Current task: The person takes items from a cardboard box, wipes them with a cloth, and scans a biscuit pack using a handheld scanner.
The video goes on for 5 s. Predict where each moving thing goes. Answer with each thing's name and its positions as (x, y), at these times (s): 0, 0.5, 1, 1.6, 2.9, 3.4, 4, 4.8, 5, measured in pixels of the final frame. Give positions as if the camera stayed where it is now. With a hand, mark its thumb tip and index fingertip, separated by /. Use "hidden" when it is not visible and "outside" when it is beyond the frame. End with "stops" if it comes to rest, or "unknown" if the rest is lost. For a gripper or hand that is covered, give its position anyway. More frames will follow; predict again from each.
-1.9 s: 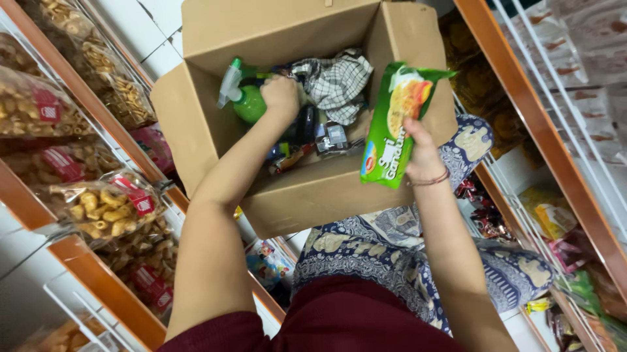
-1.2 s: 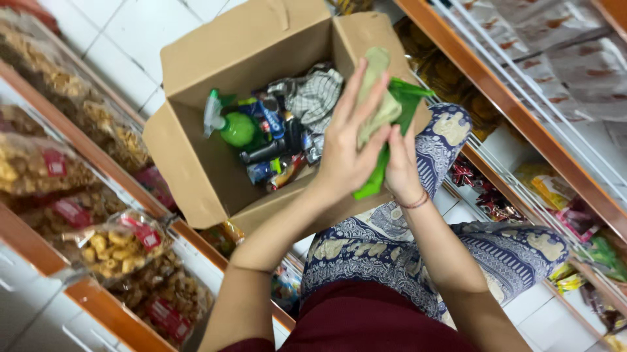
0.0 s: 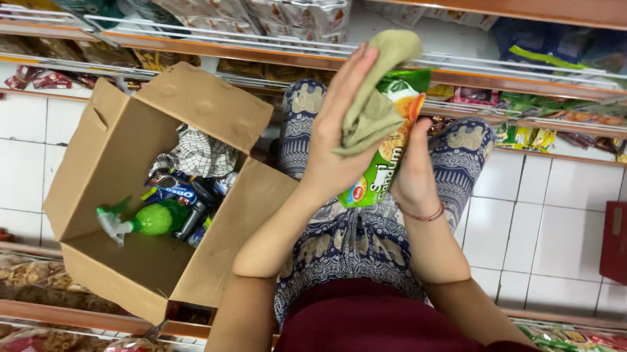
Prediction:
green Sari Gandum biscuit pack: (386, 139) (435, 116) (390, 127) (405, 124) (238, 171) (262, 165) (276, 192) (275, 123) (283, 150)
olive green cloth: (376, 96) (359, 151) (394, 90) (333, 114) (145, 221) (169, 222) stops
white checkered cloth: (204, 154) (204, 154) (204, 154) (204, 154) (204, 154) (213, 162) (166, 195) (261, 196) (228, 194)
left hand: (397, 130)/(370, 61) (332, 163)/(344, 174) (398, 124)/(380, 68) (336, 159)/(311, 100) (202, 190)/(181, 189) (236, 153)/(230, 149) (248, 199)/(199, 167) (309, 216)/(284, 194) (269, 203)/(264, 180)
right hand: (425, 121)/(387, 96) (488, 94)/(441, 74) (386, 133)/(371, 108) (422, 136)/(381, 108) (236, 169)/(227, 165) (258, 155)/(249, 154) (262, 174)/(257, 169) (300, 141)/(278, 134) (296, 139)/(264, 146)

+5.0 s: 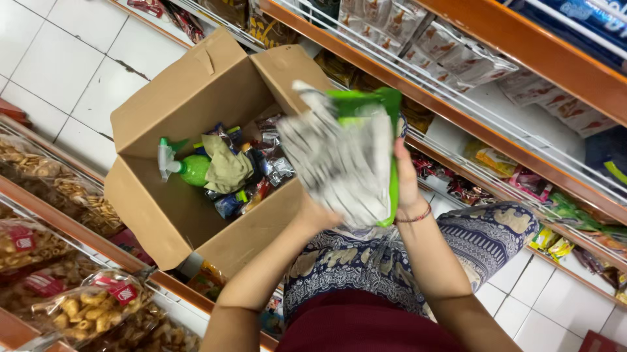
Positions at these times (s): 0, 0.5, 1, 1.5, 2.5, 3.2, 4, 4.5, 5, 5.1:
green Sari Gandum biscuit pack: (377, 147) (386, 132) (375, 140) (387, 107) (346, 166) (334, 164) (333, 168) (365, 166) (427, 175) (442, 182)
olive green cloth: (225, 164) (225, 164) (225, 164) (225, 164) (225, 164) (224, 156) (255, 154) stops
white checkered cloth: (341, 161) (356, 154) (326, 99) (377, 157) (292, 142) (280, 136) stops
black handheld barcode scanner: hidden hidden hidden hidden hidden hidden (266, 139) (282, 147) (383, 202) (401, 214)
left hand: (348, 187)/(355, 165) (368, 188)/(352, 154) (340, 134)/(315, 111) (368, 200)/(351, 141) (291, 140)/(282, 142) (260, 161)/(254, 152) (267, 149)/(271, 132) (303, 174)/(298, 158) (367, 231)/(374, 203) (380, 239)/(390, 209)
right hand: (398, 143)/(359, 135) (392, 165)/(375, 121) (381, 139)/(381, 115) (396, 136)/(375, 123) (365, 154)/(336, 146) (352, 154)/(330, 147) (352, 161)/(308, 161) (379, 173)/(349, 144) (427, 205)/(426, 153) (435, 213)/(444, 158)

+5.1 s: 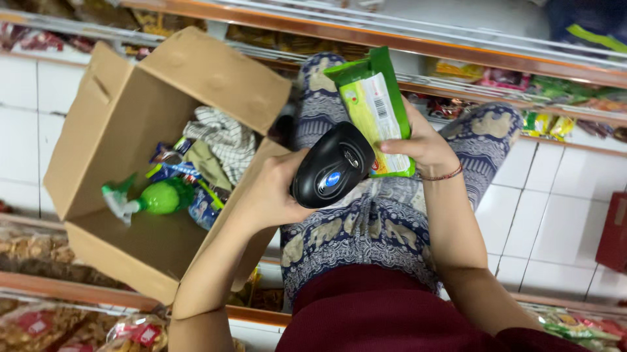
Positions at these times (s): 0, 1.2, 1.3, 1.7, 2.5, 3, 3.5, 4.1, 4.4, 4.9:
green Sari Gandum biscuit pack: (376, 115) (333, 129) (313, 139) (268, 151) (284, 162) (455, 125) outside outside outside outside
black handheld barcode scanner: (331, 166) (172, 123) (185, 136) (231, 127) (231, 147) stops
left hand: (324, 198)/(322, 166) (205, 144)/(173, 129) (218, 145)/(182, 137) (254, 148)/(225, 138) (262, 160)/(237, 103) (385, 174)/(369, 59) (545, 119)/(577, 27) outside outside outside
right hand: (379, 149)/(370, 90) (352, 143)/(327, 107) (333, 149)/(302, 117) (281, 161)/(254, 145) (307, 159)/(284, 136) (465, 151)/(448, 97) outside outside outside outside

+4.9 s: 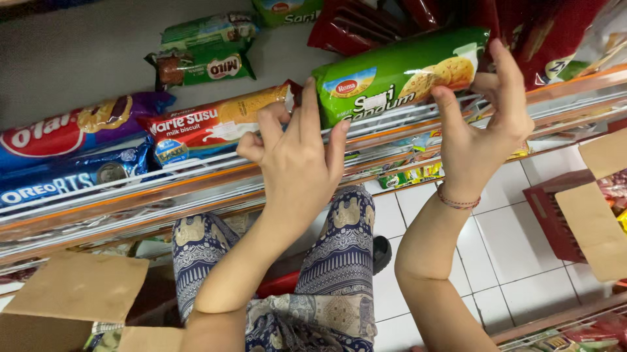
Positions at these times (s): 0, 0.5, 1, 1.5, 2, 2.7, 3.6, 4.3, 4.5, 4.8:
green Sari Gandum biscuit pack: (400, 76) (379, 86) (368, 82) (386, 86) (386, 86) hidden hidden hidden hidden hidden
left hand: (344, 124)/(307, 81) (342, 130)/(328, 88) (337, 130)/(308, 89) (349, 152)/(326, 109) (336, 171)/(318, 131) outside outside outside outside outside
right hand: (434, 89)/(489, 55) (413, 103)/(447, 71) (429, 96)/(438, 70) (446, 99)/(463, 86) (446, 107)/(463, 93) (108, 309)/(95, 311) outside outside outside outside

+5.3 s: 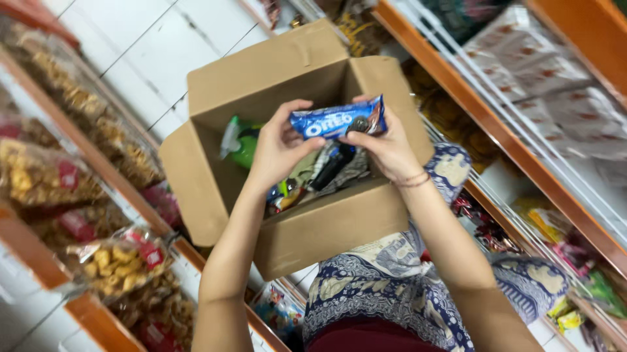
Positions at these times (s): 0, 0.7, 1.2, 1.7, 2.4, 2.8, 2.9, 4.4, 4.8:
olive green cloth: (306, 166) (306, 166) hidden hidden hidden hidden hidden (326, 101) (329, 105)
blue Oreo pack: (338, 120) (531, 104) outside outside outside hidden hidden hidden hidden
left hand: (323, 142)/(310, 104) (483, 110)/(469, 67) outside outside (533, 34)/outside (356, 117)/(356, 100) (329, 137)/(328, 120) (304, 124)/(306, 116) (302, 130)/(308, 122)
right hand: (353, 136)/(358, 103) (562, 145)/outside outside outside outside (470, 93)/(488, 80) (380, 102)/(384, 86) (341, 108)/(335, 85) (344, 111)/(339, 90)

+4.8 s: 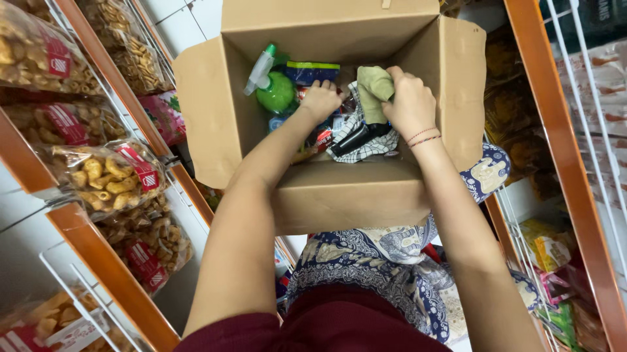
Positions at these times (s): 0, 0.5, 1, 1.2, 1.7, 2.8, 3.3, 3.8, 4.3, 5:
olive green cloth: (373, 91) (365, 91) (358, 97) (345, 105) (313, 131) (618, 266) (516, 308) outside (542, 294) outside
red and blue Marie Susu biscuit pack: (338, 98) (301, 94) hidden hidden hidden outside outside outside outside outside
left hand: (327, 105)/(335, 97) (334, 98)/(337, 93) (320, 116)/(339, 82) (314, 115)/(322, 82) (355, 168)/(398, 171) (599, 285)/outside (486, 328)/(525, 327) outside (530, 290)/(537, 292) outside
right hand: (386, 102)/(388, 75) (378, 98)/(382, 75) (367, 100)/(369, 82) (351, 103)/(352, 74) (366, 105)/(346, 110) (601, 284)/(589, 232) outside outside outside outside/(622, 280)

